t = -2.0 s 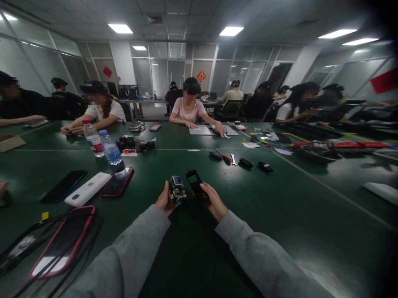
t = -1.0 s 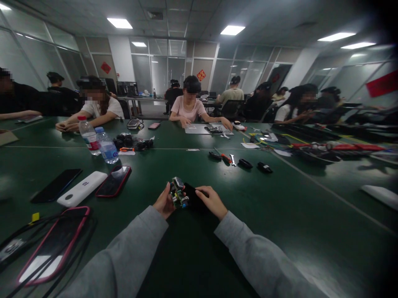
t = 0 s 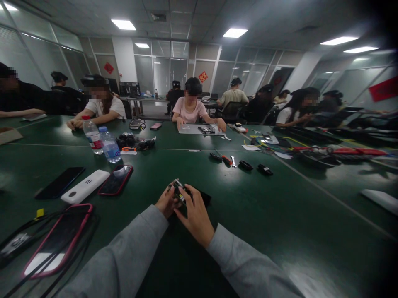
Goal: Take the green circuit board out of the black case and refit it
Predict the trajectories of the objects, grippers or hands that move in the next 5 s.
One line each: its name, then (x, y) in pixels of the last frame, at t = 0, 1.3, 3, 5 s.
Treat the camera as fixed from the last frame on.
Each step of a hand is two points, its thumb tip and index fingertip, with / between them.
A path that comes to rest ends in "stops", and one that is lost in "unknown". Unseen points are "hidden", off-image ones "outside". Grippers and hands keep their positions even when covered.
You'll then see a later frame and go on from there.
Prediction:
green circuit board: (178, 192) (189, 195) hidden hidden
left hand: (174, 185)/(177, 180) (183, 197)/(184, 184) (156, 176)/(161, 173) (166, 180)/(169, 177)
right hand: (179, 207)/(180, 188) (189, 202)/(190, 186) unknown

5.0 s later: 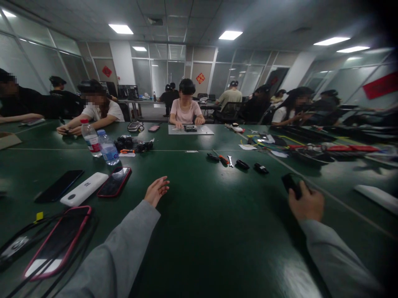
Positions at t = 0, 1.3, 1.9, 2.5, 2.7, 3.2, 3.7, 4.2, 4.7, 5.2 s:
green circuit board: hidden (182, 194) hidden hidden hidden (177, 190) (179, 189) (175, 185) stops
black plastic case: hidden (187, 192) (184, 190) (184, 192) (184, 192) (187, 190) (199, 185) (195, 184) (193, 187) (191, 193)
left hand: (163, 180)/(166, 178) (179, 188)/(178, 183) (182, 194)/(181, 185) (183, 193)/(182, 185) (182, 192)/(181, 184) (179, 191)/(177, 182) (176, 187)/(175, 181) (171, 183)/(173, 180) stops

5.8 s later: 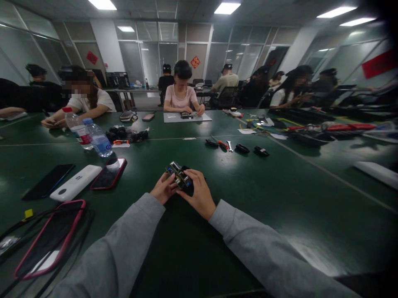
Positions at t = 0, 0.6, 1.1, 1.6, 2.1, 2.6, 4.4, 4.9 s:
green circuit board: (178, 176) (185, 175) (182, 176) (183, 178) (186, 179) (198, 166) hidden hidden
left hand: (174, 176)/(175, 171) (179, 180)/(176, 171) (178, 181)/(178, 169) (178, 181)/(178, 174) (181, 186)/(181, 176) (164, 167)/(172, 167) stops
right hand: (180, 191)/(184, 173) (189, 183)/(191, 170) (193, 175)/(191, 172) (193, 175)/(184, 177) (183, 193)/(187, 180) (195, 174)/(199, 164) unknown

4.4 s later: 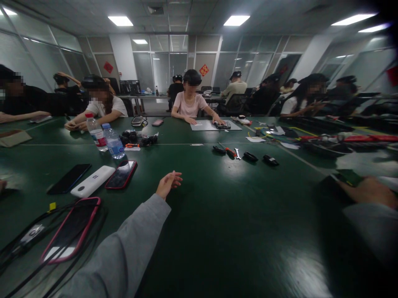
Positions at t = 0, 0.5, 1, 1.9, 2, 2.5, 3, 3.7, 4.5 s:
green circuit board: hidden hidden hidden (179, 179) (180, 180) (183, 181) (186, 183) (184, 182) (183, 181)
left hand: (174, 172)/(180, 175) (174, 172)/(180, 175) (175, 173)/(181, 175) (182, 178)/(178, 173) (182, 178)/(180, 174) (179, 177)/(179, 174) (179, 177)/(178, 169) (181, 178)/(178, 170) (186, 181)/(178, 171)

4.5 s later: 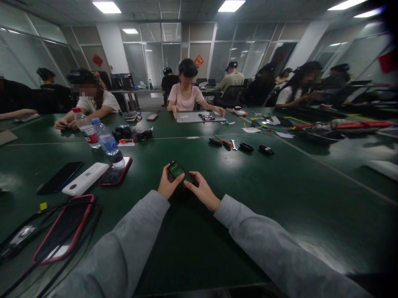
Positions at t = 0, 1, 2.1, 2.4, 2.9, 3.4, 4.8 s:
right hand: (186, 183)/(188, 175) (188, 179)/(188, 174) (186, 182)/(187, 174) (186, 182)/(187, 174) (186, 182)/(188, 174) (186, 182)/(188, 174) (193, 175)/(186, 176)

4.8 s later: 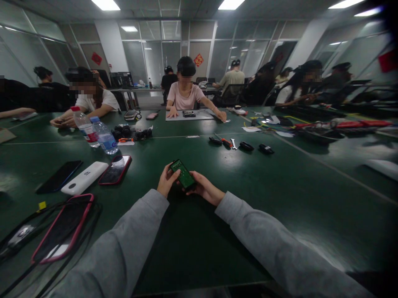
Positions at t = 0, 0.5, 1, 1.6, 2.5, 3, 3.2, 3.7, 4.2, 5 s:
green circuit board: (183, 175) hidden hidden hidden (184, 171) (183, 171) (182, 170) (185, 173) (181, 174) (198, 165)
black plastic case: (185, 176) (189, 170) (187, 171) (186, 173) (207, 160) (199, 163) (195, 166) (200, 174) (196, 173) (196, 173)
left hand: (179, 171)/(176, 164) (182, 173)/(182, 168) (184, 174)/(179, 169) (183, 174)/(182, 168) (180, 171)/(181, 168) (179, 170)/(180, 168) (178, 170)/(179, 168) (182, 174)/(181, 170) (182, 175)/(181, 171) (181, 171)/(184, 172)
right hand: (193, 174)/(186, 174) (193, 174)/(194, 164) (191, 176)/(191, 166) (190, 180)/(189, 164) (215, 157)/(209, 157) (205, 164)/(202, 161) (202, 167)/(200, 163) (205, 168)/(204, 168) (185, 188)/(178, 176) (200, 170)/(200, 158)

